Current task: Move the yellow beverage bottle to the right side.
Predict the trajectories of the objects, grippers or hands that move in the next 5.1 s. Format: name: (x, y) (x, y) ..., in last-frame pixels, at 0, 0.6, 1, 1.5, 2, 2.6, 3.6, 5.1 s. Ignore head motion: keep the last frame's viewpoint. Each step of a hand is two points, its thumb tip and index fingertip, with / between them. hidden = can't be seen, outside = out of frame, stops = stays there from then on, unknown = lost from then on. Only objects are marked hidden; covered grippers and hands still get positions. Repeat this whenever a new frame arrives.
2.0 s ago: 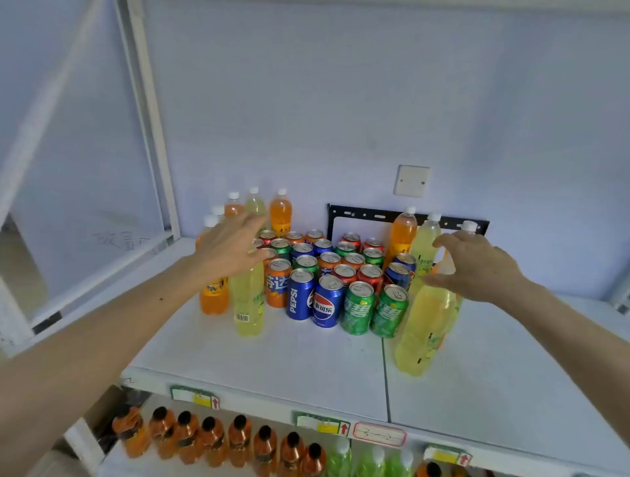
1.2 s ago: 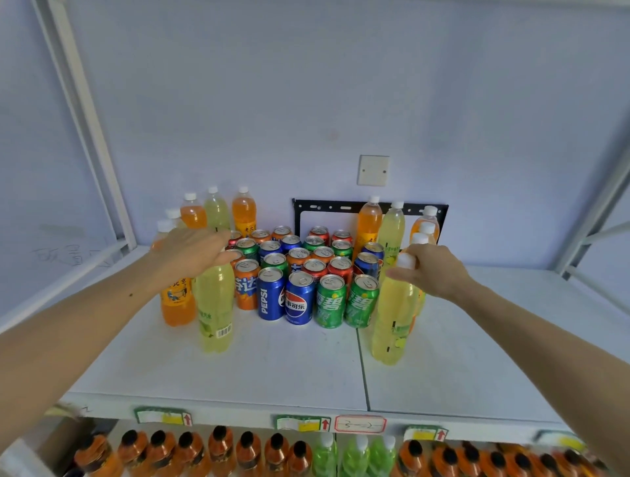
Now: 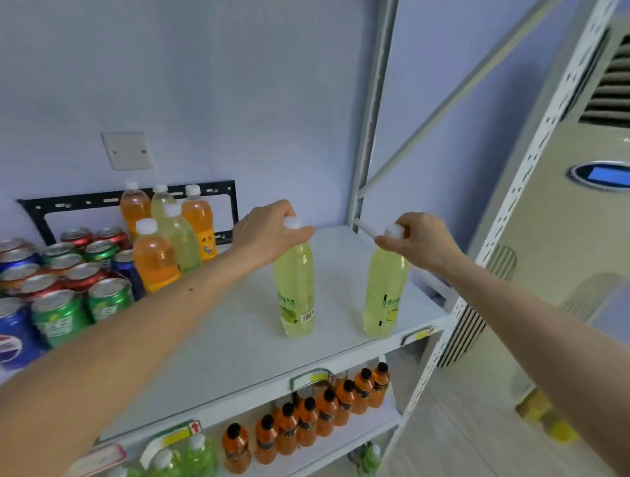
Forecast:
yellow soda bottle: (295, 283) (392, 264) stops
yellow soda bottle: (386, 285) (427, 264) (425, 264) stops
orange soda bottle: (156, 261) (156, 261) (156, 261) (156, 261) (156, 261) (165, 273) (254, 287) (267, 278)
orange soda bottle: (200, 226) (200, 226) (200, 226) (200, 226) (200, 226) (203, 228) (312, 266) (316, 276)
left hand: (314, 227)/(293, 224) (415, 221)/(397, 219) (415, 238)/(396, 220) (348, 241)/(331, 220) (197, 269)/(168, 214) (170, 274)/(147, 244) (274, 285)/(253, 254) (190, 264)/(167, 234)
right hand: (379, 237)/(399, 240) (426, 226)/(441, 229) (427, 230)/(435, 224) (395, 213)/(395, 186) (258, 243)/(262, 213) (198, 222)/(209, 192) (305, 256)/(312, 236) (219, 198)/(222, 168)

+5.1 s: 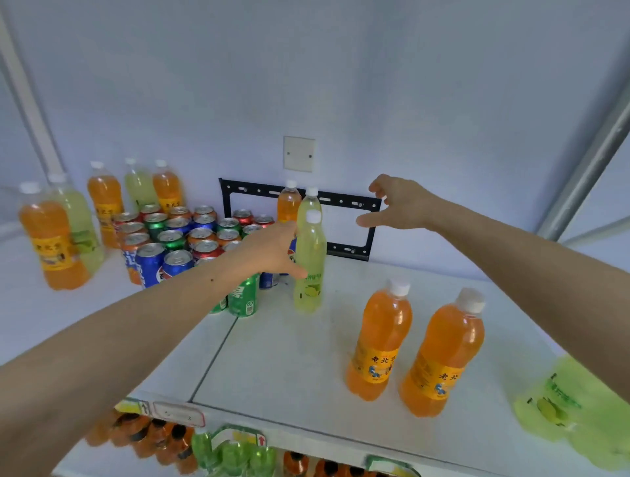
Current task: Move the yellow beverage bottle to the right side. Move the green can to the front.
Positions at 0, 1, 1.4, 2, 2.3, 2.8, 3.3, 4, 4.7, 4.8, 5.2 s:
yellow soda bottle: (309, 262) (311, 255) (351, 240) (497, 272) (526, 298) (524, 305) (527, 307) hidden hidden hidden hidden
yellow soda bottle: (309, 204) (316, 209) (401, 228) (556, 280) (567, 299) (570, 305) (573, 305) hidden hidden hidden hidden
left hand: (308, 276)/(299, 239) (324, 259)/(313, 240) (366, 249)/(357, 223) (514, 284)/(503, 258) (543, 314)/(536, 284) (527, 322)/(530, 290) (455, 264)/(453, 243) (275, 229)/(271, 210) (203, 289)/(212, 254) (206, 291)/(213, 255) (206, 299)/(207, 258)
right hand: (357, 220)/(371, 188) (306, 214)/(316, 213) (397, 216)/(405, 208) (546, 271)/(552, 256) (554, 296)/(555, 280) (570, 307)/(578, 285) (549, 244)/(522, 217) (342, 209)/(340, 191) (224, 283)/(245, 258) (222, 289)/(244, 262) (222, 297)/(241, 267)

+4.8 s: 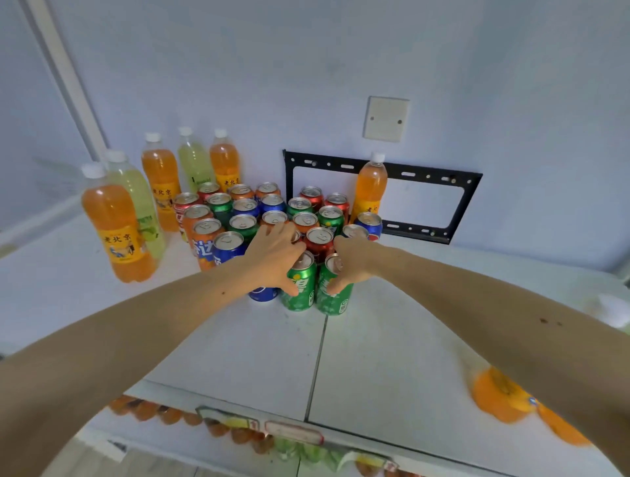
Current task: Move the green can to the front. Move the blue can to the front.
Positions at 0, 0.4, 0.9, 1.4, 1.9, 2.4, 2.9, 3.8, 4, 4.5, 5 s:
green Sprite can: (299, 282) (297, 287) (260, 324) (218, 345) (216, 341) (132, 321) (44, 315) (64, 304) stops
green Sprite can: (334, 285) (334, 288) (318, 328) (279, 351) (284, 349) (203, 323) (113, 320) (119, 307) stops
blue Pepsi can: (229, 250) (229, 250) (229, 250) (229, 250) (229, 250) (229, 250) (229, 250) (229, 250) (224, 263) (237, 265) (274, 300)
blue Pepsi can: (263, 289) (263, 289) (263, 289) (263, 289) (263, 289) (263, 289) (263, 289) (263, 289) (256, 271) (260, 273) (341, 308)
left hand: (298, 291)/(298, 247) (300, 301)/(295, 251) (259, 344)/(266, 286) (216, 369)/(229, 308) (215, 365)/(229, 299) (135, 343)/(138, 285) (41, 336)/(58, 281) (126, 272)/(150, 234) (196, 272)/(212, 226) (235, 275)/(234, 226) (262, 325)/(280, 274)
right hand: (325, 293)/(340, 257) (322, 300)/(336, 263) (304, 345)/(318, 295) (261, 368)/(276, 309) (267, 364)/(278, 303) (185, 338)/(197, 279) (92, 331)/(122, 275) (209, 296)/(230, 252) (234, 286)/(264, 234) (244, 282)/(266, 242) (324, 325)/(347, 275)

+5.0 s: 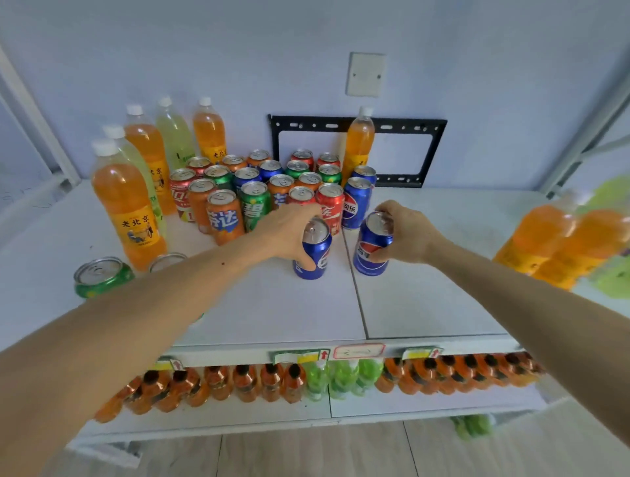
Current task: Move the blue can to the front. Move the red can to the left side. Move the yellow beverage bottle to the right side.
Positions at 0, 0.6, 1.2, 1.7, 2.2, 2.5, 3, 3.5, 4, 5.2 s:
blue Pepsi can: (313, 250) (397, 285) stops
blue Pepsi can: (373, 244) (437, 284) stops
red Coca-Cola can: (301, 197) (301, 197) (301, 197) (301, 197) (303, 216) (300, 220) (248, 208) outside (19, 282) (59, 289)
red Coca-Cola can: (330, 208) (330, 208) (330, 208) (330, 208) (328, 209) (328, 212) (297, 198) (45, 194) (27, 277) (29, 286)
left hand: (316, 269)/(319, 224) (391, 298)/(413, 262) (379, 294)/(406, 243) (313, 249)/(318, 203) (312, 227)/(300, 180) (314, 228)/(301, 186) (257, 226)/(248, 171) outside outside (64, 148)/(67, 111)
right hand: (370, 257)/(376, 214) (441, 298)/(434, 254) (444, 298)/(429, 245) (385, 219)/(380, 181) (329, 221)/(329, 186) (324, 222)/(329, 184) (289, 213)/(294, 180) (17, 216)/(49, 161) outside/(34, 246) (97, 122)/(116, 113)

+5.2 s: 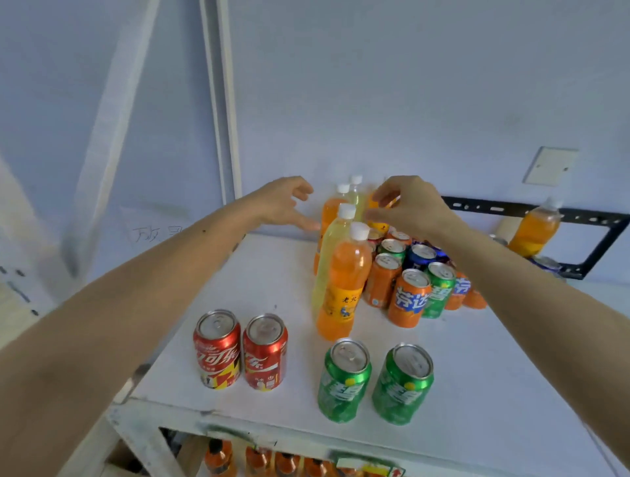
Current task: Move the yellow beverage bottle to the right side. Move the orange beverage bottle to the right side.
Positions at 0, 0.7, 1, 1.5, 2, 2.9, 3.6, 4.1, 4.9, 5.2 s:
yellow soda bottle: (355, 197) (357, 199) (355, 202) (349, 155) (447, 122) outside outside outside outside outside
yellow soda bottle: (332, 251) (331, 251) (334, 248) (370, 206) (511, 195) outside outside outside outside outside
left hand: (321, 227)/(314, 192) (363, 190)/(355, 171) (362, 198)/(353, 191) (364, 136)/(360, 125) (478, 88)/(474, 69) outside outside outside outside outside
right hand: (363, 211)/(372, 202) (337, 234)/(338, 227) (341, 230)/(347, 219) (376, 170)/(369, 172) (541, 142)/(529, 147) outside outside outside outside outside

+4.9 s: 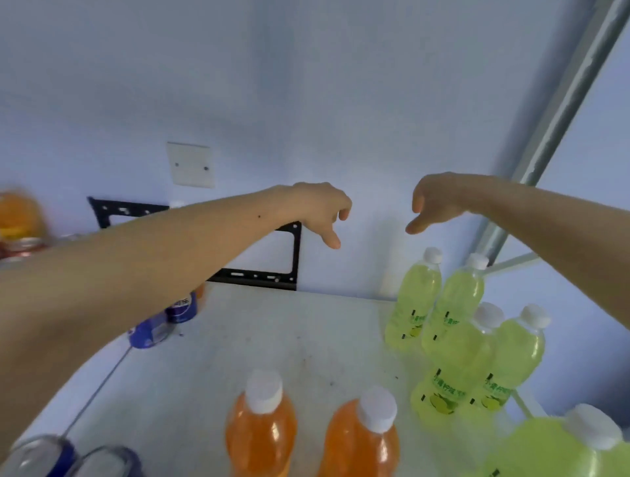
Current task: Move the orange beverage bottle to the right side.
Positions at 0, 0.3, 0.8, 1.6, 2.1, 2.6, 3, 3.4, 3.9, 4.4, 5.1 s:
orange soda bottle: (15, 218) (15, 218) (15, 218) (6, 216) (19, 221) outside (85, 174) (250, 294) (278, 333) (276, 338) hidden
orange soda bottle: (183, 239) (183, 239) (183, 239) (173, 245) (123, 194) (107, 168) (209, 192) (324, 299) (334, 349) (336, 348) hidden
left hand: (339, 246)/(342, 218) (175, 231)/(182, 199) outside outside (15, 209)/outside outside (97, 158)/(86, 114) (265, 281)/(267, 235) (294, 327)/(305, 280) (262, 302)/(286, 262) outside
right hand: (404, 232)/(421, 217) (254, 212)/(275, 191) (113, 230)/(155, 209) (149, 226)/(186, 218) (92, 176)/(124, 162) (77, 147)/(118, 130) (180, 166)/(227, 146) (302, 281)/(337, 256) (317, 345)/(354, 288) (315, 320)/(331, 262) outside

